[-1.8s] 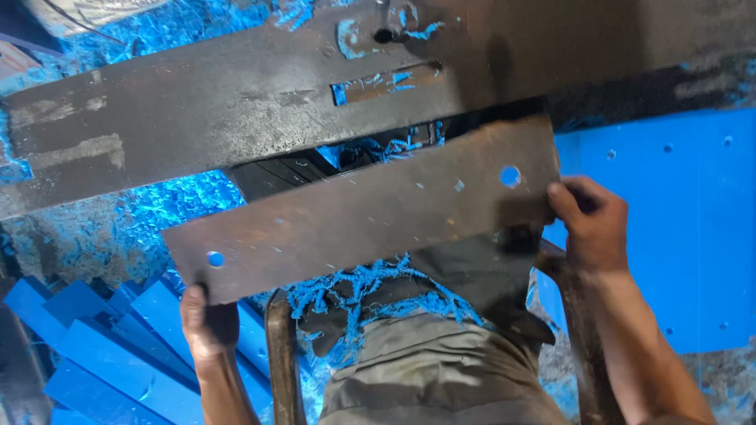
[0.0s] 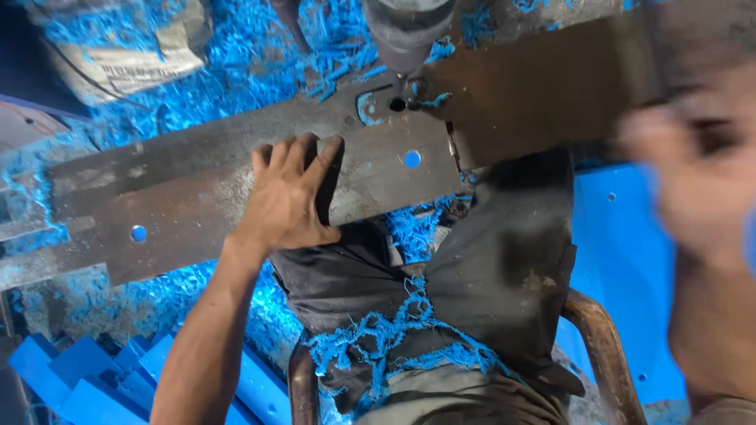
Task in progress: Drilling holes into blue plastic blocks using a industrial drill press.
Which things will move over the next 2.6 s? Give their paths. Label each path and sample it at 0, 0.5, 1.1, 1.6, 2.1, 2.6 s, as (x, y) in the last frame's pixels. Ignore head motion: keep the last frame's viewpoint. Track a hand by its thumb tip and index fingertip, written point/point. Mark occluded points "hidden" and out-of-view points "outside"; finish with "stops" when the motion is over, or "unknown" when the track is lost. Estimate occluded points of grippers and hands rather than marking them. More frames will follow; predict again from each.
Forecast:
rusty metal drilling jig with two holes: (278, 198) (273, 174) (278, 165) (281, 163) (282, 159) (265, 172)
drill press feed handle: (647, 59) (659, 71) (679, 90) (585, 85) (552, 72) (530, 29)
left hand: (334, 234)/(335, 140) (330, 200)/(316, 106) (332, 191)/(321, 98) (334, 190)/(324, 99) (334, 188)/(323, 96) (341, 185)/(304, 98)

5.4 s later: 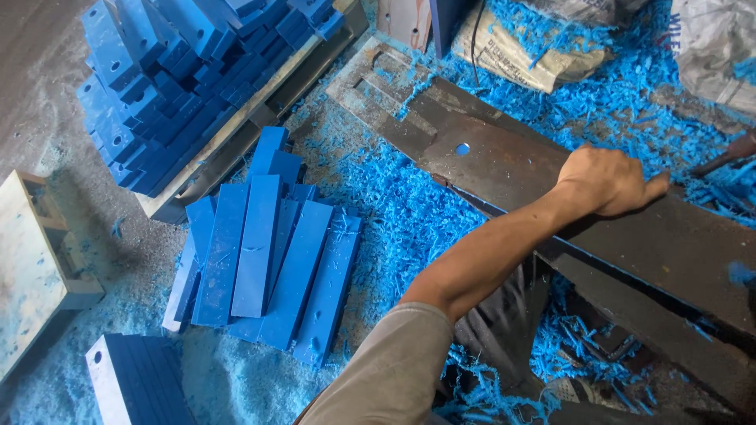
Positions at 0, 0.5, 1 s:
rusty metal drilling jig with two holes: (602, 218) (597, 216) (552, 179)
left hand: (668, 180)/(623, 190) (652, 177)/(609, 186) (622, 157)/(574, 162)

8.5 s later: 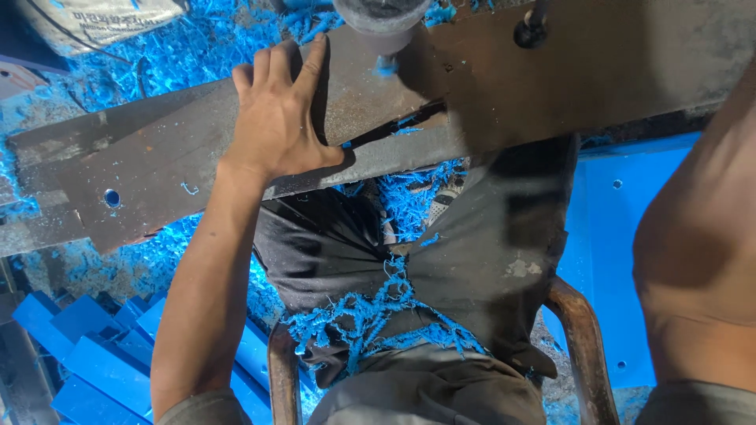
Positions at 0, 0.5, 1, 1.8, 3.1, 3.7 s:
left hand: (338, 157)/(318, 36) (285, 58)/(251, 87) (284, 45)/(254, 75) (281, 46)/(255, 72) (287, 42)/(257, 77) (285, 43)/(255, 84)

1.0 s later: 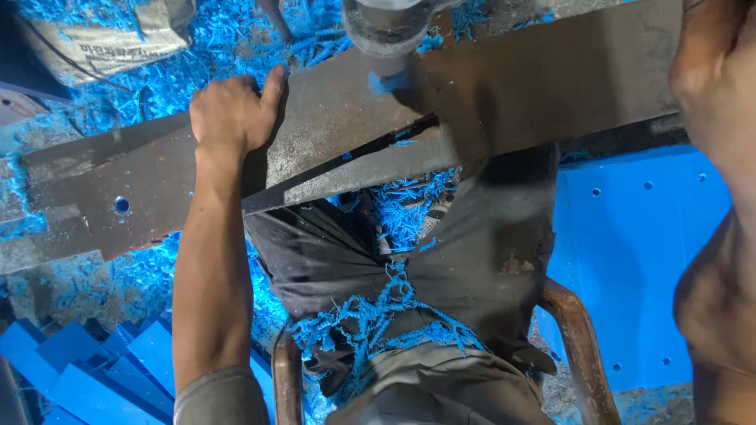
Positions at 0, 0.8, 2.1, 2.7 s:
rusty metal drilling jig with two holes: (255, 146) (256, 148) (249, 150) (240, 153)
right hand: (736, 37)/(707, 39) (637, 16)/(634, 19) outside/(541, 30) outside/(511, 21)

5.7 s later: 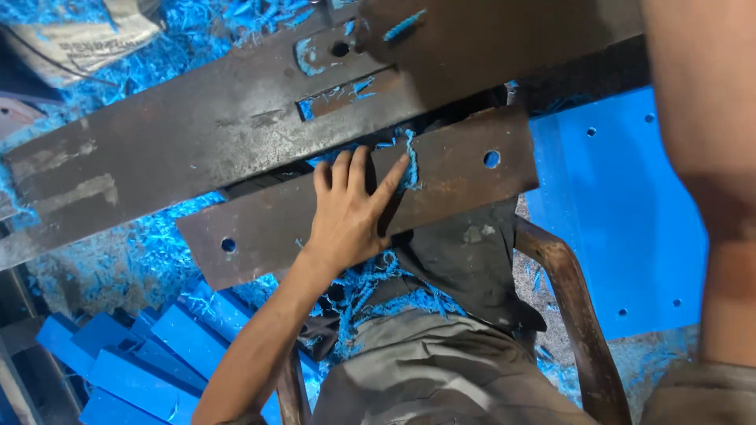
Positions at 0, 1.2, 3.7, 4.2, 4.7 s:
rusty metal drilling jig with two holes: (360, 201) (342, 318) (434, 260) (422, 196) (488, 184)
blue plastic block: hidden hidden (223, 343) (177, 377) (233, 354)
left hand: (386, 239)/(406, 157) (386, 346)/(383, 264) (204, 349)/(195, 348) (251, 383)/(226, 423) (298, 374)/(242, 405)

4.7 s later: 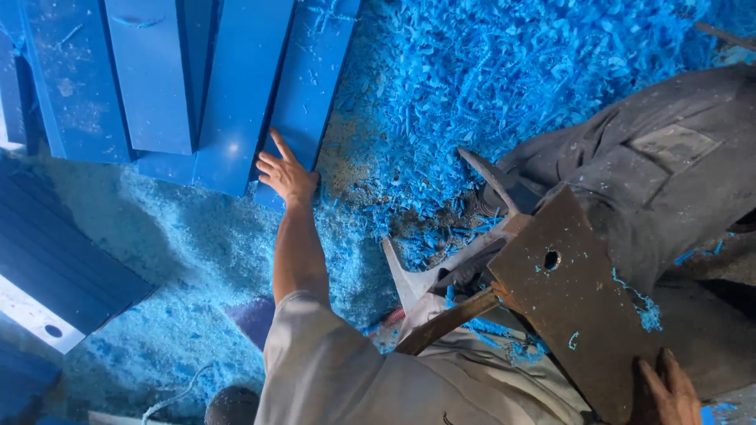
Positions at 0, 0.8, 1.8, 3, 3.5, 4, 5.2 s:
rusty metal drilling jig with two holes: (591, 319) (588, 315) outside (658, 325) (657, 281) (610, 314) (679, 134)
blue plastic block: (310, 89) (298, 101) (685, 328) hidden hidden hidden hidden
left hand: (316, 177)/(265, 129) (300, 149)/(270, 137) (745, 347)/(693, 280) (608, 191)/(594, 179) (661, 214)/(638, 186) (628, 232)/(614, 214) (709, 4)/outside
right hand: (625, 388)/(646, 361) (606, 414)/(658, 349) outside outside (687, 413)/outside outside outside

